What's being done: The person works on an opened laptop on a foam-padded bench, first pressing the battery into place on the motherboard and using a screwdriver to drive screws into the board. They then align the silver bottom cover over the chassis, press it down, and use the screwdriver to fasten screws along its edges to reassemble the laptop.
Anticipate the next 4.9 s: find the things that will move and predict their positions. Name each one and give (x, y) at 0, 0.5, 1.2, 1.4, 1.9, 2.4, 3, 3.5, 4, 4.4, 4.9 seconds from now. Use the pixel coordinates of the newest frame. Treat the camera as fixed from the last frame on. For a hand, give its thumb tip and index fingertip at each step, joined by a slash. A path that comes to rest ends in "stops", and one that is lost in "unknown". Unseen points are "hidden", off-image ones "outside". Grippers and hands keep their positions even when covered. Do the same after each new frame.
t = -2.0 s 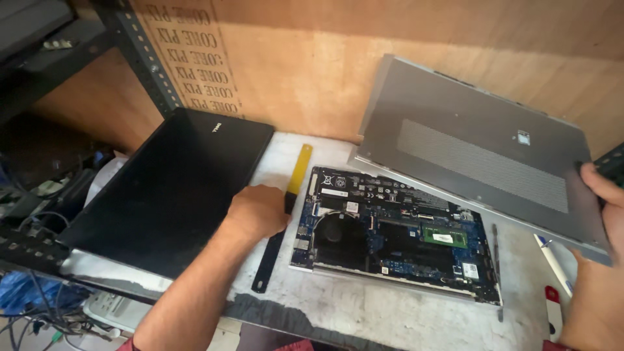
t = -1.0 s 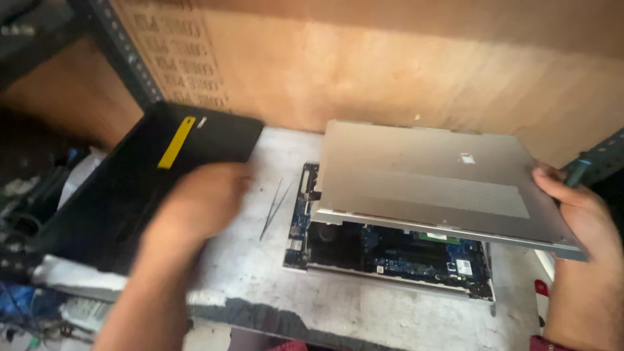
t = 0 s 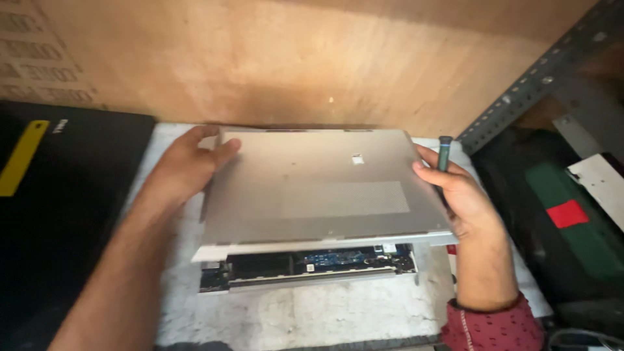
silver laptop bottom cover: (320, 191) (307, 219) (304, 225) (305, 220) (315, 211) (328, 203) (329, 210) (328, 215) (326, 220) (321, 217) (313, 217)
green-handled screwdriver: (444, 161) (430, 175) (399, 179) (400, 176) (413, 171) (427, 167) (422, 170) (411, 171) (404, 176) (393, 177) (393, 160)
left hand: (237, 145)/(218, 130) (237, 171)/(215, 151) (234, 177)/(213, 160) (235, 171)/(213, 153) (244, 154)/(215, 144) (248, 152)/(214, 128) (250, 161)/(217, 156) (253, 166)/(219, 158) (253, 172)/(225, 172) (276, 176)/(271, 168) (305, 168)/(287, 160)
right hand: (419, 168)/(408, 153) (410, 182)/(401, 183) (386, 185)/(387, 184) (386, 181)/(392, 181) (395, 178)/(402, 168) (407, 174)/(412, 167) (402, 176)/(409, 167) (395, 178)/(402, 171) (391, 183)/(399, 178) (386, 182)/(393, 183) (375, 168)/(388, 174)

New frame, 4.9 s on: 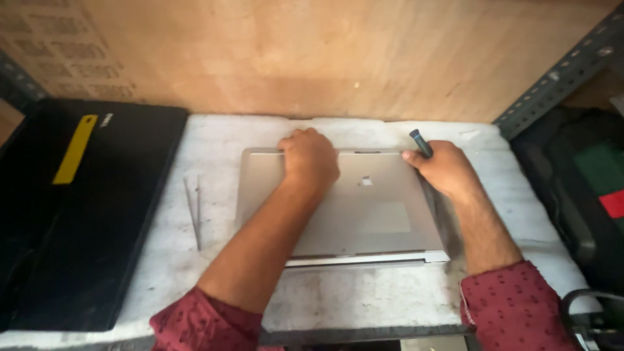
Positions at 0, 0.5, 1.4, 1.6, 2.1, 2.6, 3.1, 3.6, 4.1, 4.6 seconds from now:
silver laptop bottom cover: (339, 205) (340, 195) (346, 203) (347, 205) (334, 179) (333, 196) (328, 197) (337, 182) (332, 194) (336, 196)
silver laptop with exposed motherboard: hidden (345, 265) (347, 162) (349, 163) hidden hidden hidden (341, 248) stops
green-handled screwdriver: (423, 146) (464, 134) (546, 162) (546, 160) (437, 150) (441, 169) (444, 250) (469, 225) (449, 252) (460, 249)
left hand: (331, 156)/(313, 147) (345, 132)/(309, 125) (411, 183)/(399, 181) (401, 180)/(394, 180) (359, 123)/(375, 122) (359, 151)/(361, 147) (358, 162)/(355, 152) (369, 158)/(352, 148) (365, 166)/(352, 155) (271, 154)/(272, 146)
right hand: (403, 154)/(417, 161) (439, 136)/(440, 129) (505, 168)/(495, 157) (504, 164)/(491, 153) (418, 152)/(421, 153) (417, 194)/(424, 175) (420, 270)/(412, 231) (453, 217)/(455, 210) (438, 251)/(442, 231) (447, 245)/(451, 229)

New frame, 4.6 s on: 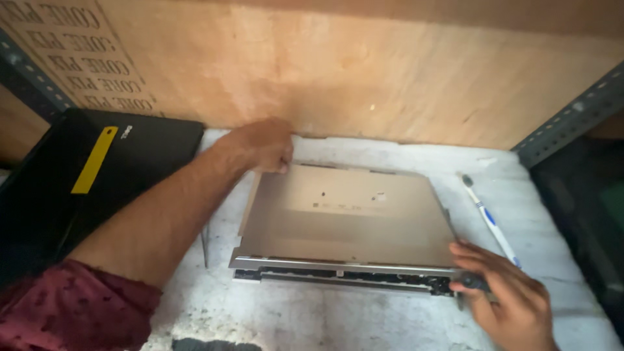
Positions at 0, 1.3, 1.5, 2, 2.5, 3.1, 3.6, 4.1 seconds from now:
silver laptop bottom cover: (346, 216) (340, 224) (337, 227) (334, 228) (334, 230) (337, 228) (343, 222) (354, 218)
green-handled screwdriver: (474, 282) (456, 311) (452, 315) (461, 321) (469, 284) (445, 234) (449, 201) (399, 174)
left hand: (283, 170)/(284, 162) (420, 221)/(407, 191) (428, 229)/(421, 189) (430, 231)/(420, 190) (430, 233)/(419, 194) (420, 228)/(424, 196) (434, 225)/(420, 194) (338, 171)/(331, 166)
right hand: (460, 276)/(465, 260) (459, 301)/(446, 270) (459, 307)/(444, 271) (463, 312)/(438, 274) (454, 283)/(442, 268) (439, 254)/(439, 243) (444, 215)/(444, 212) (410, 187)/(411, 182)

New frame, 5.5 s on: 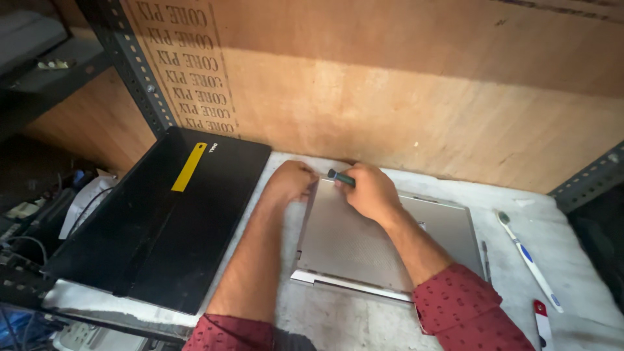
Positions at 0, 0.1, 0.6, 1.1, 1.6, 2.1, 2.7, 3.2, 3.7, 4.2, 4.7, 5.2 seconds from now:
green-handled screwdriver: (343, 178) (344, 176) (348, 171) (346, 170) (348, 168) (348, 170) (348, 184) (321, 248) (312, 258) (322, 257) (375, 262) (402, 269)
left hand: (326, 171)/(327, 173) (327, 168)/(327, 178) (322, 157)/(323, 165) (312, 195)/(315, 195) (311, 214)/(313, 209) (305, 238)/(302, 223) (301, 264)/(298, 257) (301, 277)/(305, 250) (298, 276)/(301, 253) (294, 275)/(302, 246) (359, 294)/(368, 234) (370, 295)/(375, 234)
right hand: (338, 184)/(341, 182) (340, 182)/(343, 181) (340, 174)/(346, 171) (338, 176)/(349, 174) (340, 177)/(350, 172) (340, 178)/(349, 174) (345, 193)/(350, 191) (325, 270)/(332, 250) (318, 286)/(318, 263) (329, 284)/(335, 258) (381, 293)/(378, 274) (408, 300)/(408, 281)

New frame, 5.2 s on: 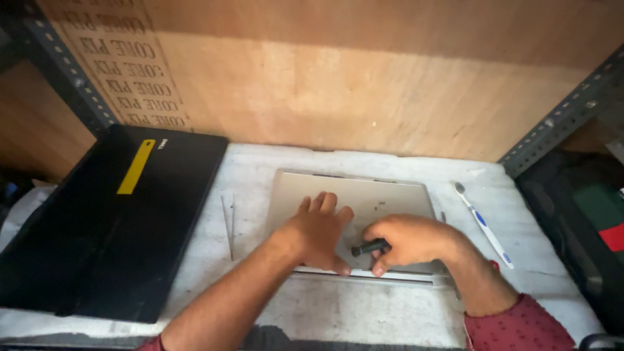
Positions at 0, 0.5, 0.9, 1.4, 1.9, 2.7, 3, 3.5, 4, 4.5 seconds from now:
green-handled screwdriver: (371, 248) (391, 248) (406, 253) (469, 329) (450, 337) (549, 283) (512, 274) (495, 271) (478, 257) (473, 252)
left hand: (342, 276)/(343, 217) (359, 280)/(376, 231) (380, 284)/(394, 236) (433, 294)/(446, 261) (436, 292)/(444, 268) (421, 286)/(445, 261) (420, 288)/(445, 260) (422, 288)/(447, 256) (422, 286)/(447, 256) (441, 285)/(454, 243)
right hand: (378, 276)/(377, 258) (402, 277)/(401, 259) (411, 283)/(407, 259) (472, 324)/(457, 288) (458, 331)/(444, 292) (515, 278)/(620, 274) (482, 261)/(545, 261) (467, 262)/(522, 257) (464, 267)/(499, 238) (457, 264)/(491, 232)

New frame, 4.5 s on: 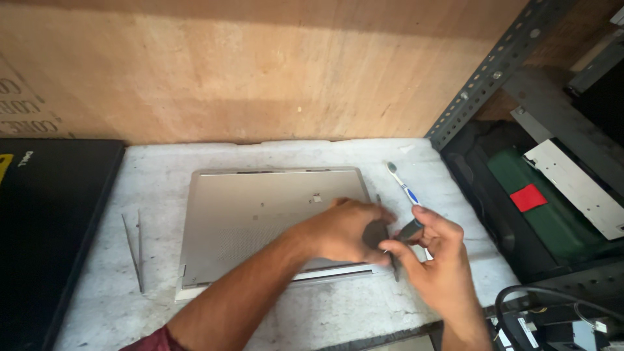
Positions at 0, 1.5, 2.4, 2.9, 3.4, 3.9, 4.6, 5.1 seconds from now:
green-handled screwdriver: (408, 232) (419, 232) (404, 231) (402, 291) (397, 300) (446, 297) (340, 216) (334, 218)
left hand: (382, 268)/(391, 223) (391, 259)/(412, 226) (372, 276)/(388, 219) (367, 289)/(367, 276) (367, 293)/(369, 277) (283, 269)/(290, 233) (288, 270)/(299, 229) (287, 274)/(297, 231)
right hand: (394, 245)/(422, 210) (405, 236)/(439, 211) (396, 240)/(421, 209) (398, 290)/(388, 264) (404, 293)/(391, 272) (422, 280)/(443, 260) (325, 221)/(346, 190) (319, 225)/(339, 194)

